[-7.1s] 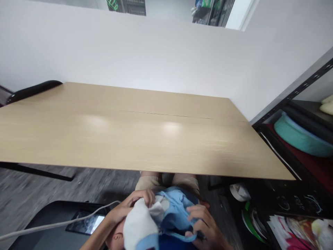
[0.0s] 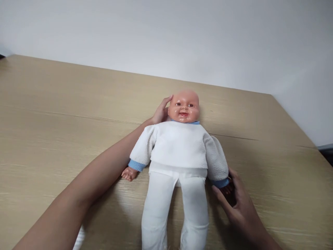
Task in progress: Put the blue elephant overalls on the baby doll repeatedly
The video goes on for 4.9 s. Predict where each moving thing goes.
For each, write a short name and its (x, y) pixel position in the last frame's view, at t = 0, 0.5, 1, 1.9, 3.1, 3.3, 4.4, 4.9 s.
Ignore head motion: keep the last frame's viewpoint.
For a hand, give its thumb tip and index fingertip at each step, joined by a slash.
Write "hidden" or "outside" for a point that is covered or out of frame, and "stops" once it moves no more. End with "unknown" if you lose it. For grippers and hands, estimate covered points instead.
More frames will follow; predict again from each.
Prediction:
baby doll in white clothes: (178, 161) (179, 161) (178, 161) (179, 161) (178, 160) (178, 160) (184, 169) (184, 169)
left hand: (173, 94)/(188, 110) (175, 92)/(192, 104) (175, 95)/(188, 106) (177, 95)/(188, 102) (178, 98)/(188, 104) (178, 98)/(187, 105) (195, 112)/(192, 110) unknown
right hand: (214, 186)/(218, 167) (214, 186)/(218, 167) (214, 186)/(216, 168) (213, 186)/(216, 168) (213, 187)/(215, 169) (212, 187)/(215, 169) (212, 177)/(218, 158) unknown

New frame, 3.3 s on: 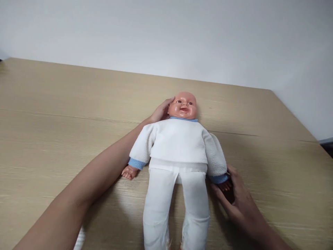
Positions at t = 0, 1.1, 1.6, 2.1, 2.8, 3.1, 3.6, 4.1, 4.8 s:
baby doll in white clothes: (178, 157) (184, 166) stops
left hand: (176, 96)/(185, 103) (194, 109)/(191, 106) unknown
right hand: (213, 184)/(215, 166) (213, 174)/(218, 155) unknown

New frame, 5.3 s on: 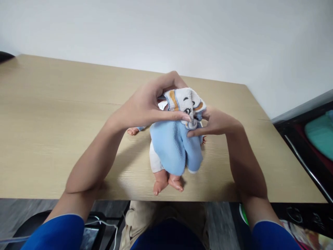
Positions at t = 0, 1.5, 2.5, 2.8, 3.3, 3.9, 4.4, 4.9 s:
blue elephant overalls: (178, 132) (181, 122) (181, 170) (173, 169) (173, 156) (169, 165) (168, 168) (170, 164)
left hand: (191, 122)/(183, 101) (156, 137)/(158, 125) (172, 188)/(172, 168) (163, 171)/(161, 162) (161, 151)/(161, 148) (157, 164)/(156, 158) (156, 170)/(153, 162) (155, 165)/(154, 151)
right hand: (187, 139)/(182, 123) (190, 118)/(180, 108) (181, 170)/(180, 147) (172, 167)/(173, 156) (172, 153)/(175, 147) (165, 163)/(175, 163) (165, 167)/(169, 163) (169, 166)/(169, 156)

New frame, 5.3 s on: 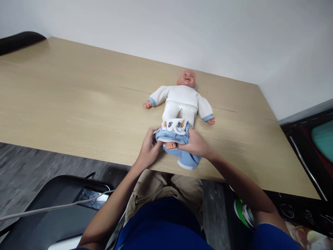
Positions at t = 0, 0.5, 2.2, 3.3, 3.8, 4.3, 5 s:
blue elephant overalls: (176, 141) (177, 133) (184, 138) (186, 132) (184, 130) (184, 136) (183, 137)
left hand: (163, 137)/(162, 130) (164, 128)/(162, 125) (185, 137)/(182, 134) (184, 134)/(181, 132) (185, 135)/(189, 130) stops
right hand: (171, 146)/(171, 131) (179, 133)/(184, 129) (194, 137)/(190, 137) (198, 128)/(190, 130) (193, 124)/(190, 121) (188, 143)/(190, 141) (189, 141)/(190, 139)

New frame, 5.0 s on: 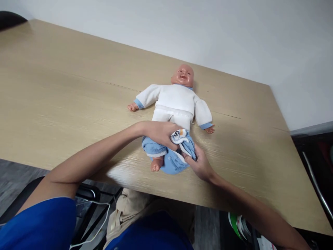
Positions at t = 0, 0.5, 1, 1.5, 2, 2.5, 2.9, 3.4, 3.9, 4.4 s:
blue elephant overalls: (173, 150) (174, 151) (173, 165) (174, 165) (181, 156) (180, 151) (177, 149) (174, 136) (172, 139) (170, 126)
left hand: (176, 150)/(180, 144) (177, 150)/(181, 143) (173, 163)/(178, 153) (171, 163)/(178, 150) (184, 158)/(189, 144) (184, 153)/(184, 150) (168, 156)/(168, 137) (163, 121)/(159, 119) (158, 122)/(155, 126) (164, 108)/(157, 107)
right hand: (180, 155)/(182, 151) (183, 155)/(183, 148) (176, 175)/(178, 174) (179, 174)/(181, 162) (190, 164)/(199, 156) (195, 162)/(199, 153) (199, 149)/(200, 146) (193, 127)/(191, 125) (192, 129)/(193, 131) (189, 111)/(193, 111)

